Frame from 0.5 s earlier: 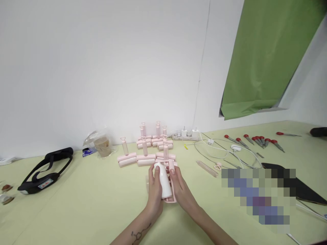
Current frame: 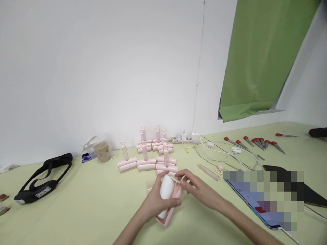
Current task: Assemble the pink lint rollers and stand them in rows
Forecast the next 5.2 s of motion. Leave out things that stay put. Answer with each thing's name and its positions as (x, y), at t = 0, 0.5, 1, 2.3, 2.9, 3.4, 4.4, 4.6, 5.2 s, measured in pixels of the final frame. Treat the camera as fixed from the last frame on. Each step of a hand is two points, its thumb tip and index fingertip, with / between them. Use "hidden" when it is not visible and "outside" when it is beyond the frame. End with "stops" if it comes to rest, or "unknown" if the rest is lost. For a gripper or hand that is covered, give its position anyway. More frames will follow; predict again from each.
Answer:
white lint roll: (166, 195) (176, 218) (172, 196) (174, 206) (174, 206) (175, 206) (177, 206) stops
pink roller frame: (174, 203) (184, 234) (178, 206) (173, 196) (172, 197) (174, 198) (181, 196) stops
clear roller cover: (151, 188) (151, 188) (151, 188) (174, 209) (175, 209) (175, 209) (179, 209) (178, 207) (179, 206)
translucent pink roller handle: (208, 172) (208, 172) (208, 172) (204, 168) (179, 188) (172, 188) stops
pink heart-loop cap: (219, 169) (219, 169) (219, 169) (219, 169) (219, 169) (219, 169) (195, 158) (175, 168) (172, 171)
left hand: (180, 201)/(170, 174) outside/(189, 206) (182, 208)/(174, 177) (165, 209)/(162, 192) (166, 210)/(162, 192) (165, 209)/(162, 193) (181, 179)/(181, 181) (180, 182)/(178, 185) (180, 183)/(179, 184)
right hand: (180, 183)/(175, 181) (195, 215)/(192, 221) (188, 196)/(180, 191) (200, 169)/(201, 167) (180, 192)/(173, 192) (172, 192)/(172, 194) (193, 163)/(191, 159) (173, 173)/(174, 169) (169, 179)/(173, 176)

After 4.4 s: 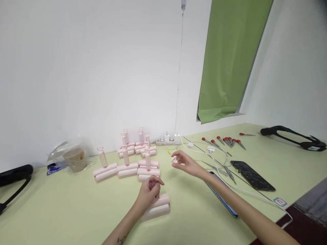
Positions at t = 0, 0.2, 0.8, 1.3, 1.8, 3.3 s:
pink roller frame: (159, 201) (159, 202) (159, 203) (160, 203) (157, 204) (164, 210)
pink heart-loop cap: (175, 160) (154, 172) (151, 176) (150, 176) (152, 178) (153, 182)
left hand: (160, 183)/(161, 184) (160, 186)/(157, 190) (159, 187)/(159, 188) (158, 192)/(158, 188) (149, 181)/(155, 193) (163, 195)/(161, 185)
right hand: (173, 165)/(171, 161) (152, 178)/(154, 174) (148, 184)/(152, 181) (147, 178)/(141, 187) (146, 180)/(139, 186) (145, 189)/(145, 188)

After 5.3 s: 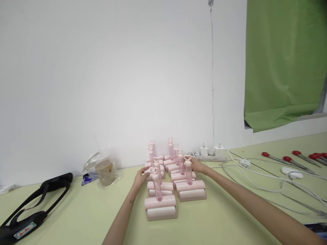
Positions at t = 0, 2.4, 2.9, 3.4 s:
white lint roll: (161, 212) (161, 212) (162, 209) (162, 220)
pink roller frame: (160, 202) (160, 202) (161, 200) (160, 210)
clear roller cover: (162, 216) (162, 216) (162, 208) (162, 214)
translucent pink roller handle: (157, 187) (157, 187) (160, 185) (160, 197)
pink heart-loop cap: (154, 173) (154, 173) (160, 170) (159, 181)
left hand: (149, 172)/(148, 167) (138, 186)/(137, 183) (154, 192)/(145, 184) (154, 196)/(149, 191)

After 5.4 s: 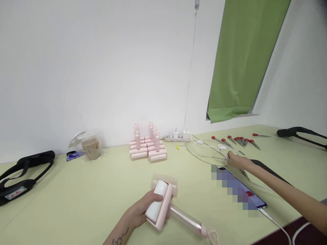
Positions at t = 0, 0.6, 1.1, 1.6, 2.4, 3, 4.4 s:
white lint roll: (156, 201) (146, 199) (148, 200) (145, 196) (146, 171) (158, 147) (112, 169)
pink roller frame: (165, 207) (154, 204) (154, 205) (154, 201) (157, 202) (157, 202) (143, 202)
translucent pink roller handle: (186, 219) (172, 205) (169, 203) (162, 200) hidden hidden (152, 203)
pink heart-loop cap: (209, 235) (188, 211) hidden hidden hidden hidden hidden
thin metal prying tool: hidden (173, 185) (168, 186) (159, 182) (166, 172) hidden hidden
left hand: (163, 196)/(166, 192) (156, 189)/(155, 186) (158, 188)/(155, 187) (154, 186)/(147, 187) (149, 173)/(146, 169) (164, 147)/(160, 144) (135, 172)/(133, 175)
right hand: (225, 159)/(232, 160) (178, 185)/(173, 185) (172, 189)/(167, 187) (163, 188)/(159, 186) (169, 172)/(164, 173) (161, 160)/(160, 146) (154, 209)/(155, 204)

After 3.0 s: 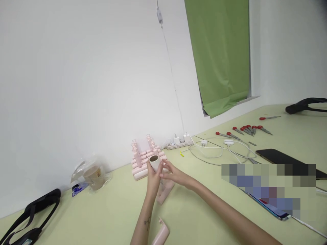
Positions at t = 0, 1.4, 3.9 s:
white lint roll: (155, 164) (114, 199) (114, 199)
pink roller frame: (161, 234) (148, 239) (126, 222)
translucent pink roller handle: hidden (161, 234) (181, 198)
left hand: (162, 162)/(158, 159) (137, 198)/(138, 200) (124, 235)/(126, 215)
right hand: (161, 177)/(159, 161) (165, 242)/(165, 234) (183, 199)/(177, 193)

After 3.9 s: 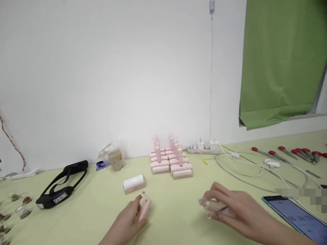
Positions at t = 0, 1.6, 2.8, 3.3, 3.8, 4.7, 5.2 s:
pink roller frame: (145, 208) (152, 204) (143, 201) (138, 199) stops
translucent pink roller handle: (215, 206) (126, 228) (147, 214) (144, 214) stops
pink lint roller: (181, 170) (181, 170) (181, 170) (182, 170) (175, 174) (193, 173) (187, 229)
clear roller cover: (182, 176) (182, 176) (182, 176) (184, 176) (177, 182) (193, 198) (191, 195)
thin metal prying tool: (220, 211) (253, 195) (187, 203) (212, 204) (218, 195) (222, 164) (281, 228)
left hand: (142, 220)/(144, 202) (140, 209)/(139, 221) (146, 213)/(143, 193) (181, 177)/(174, 166) (171, 181)/(169, 172) (186, 201)/(167, 172) (187, 207)/(184, 203)
right hand: (215, 209)/(207, 199) (235, 190)/(228, 205) (184, 204)/(180, 205) (204, 202)/(200, 202) (211, 194)/(206, 190) (212, 165)/(214, 164) (274, 234)/(262, 218)

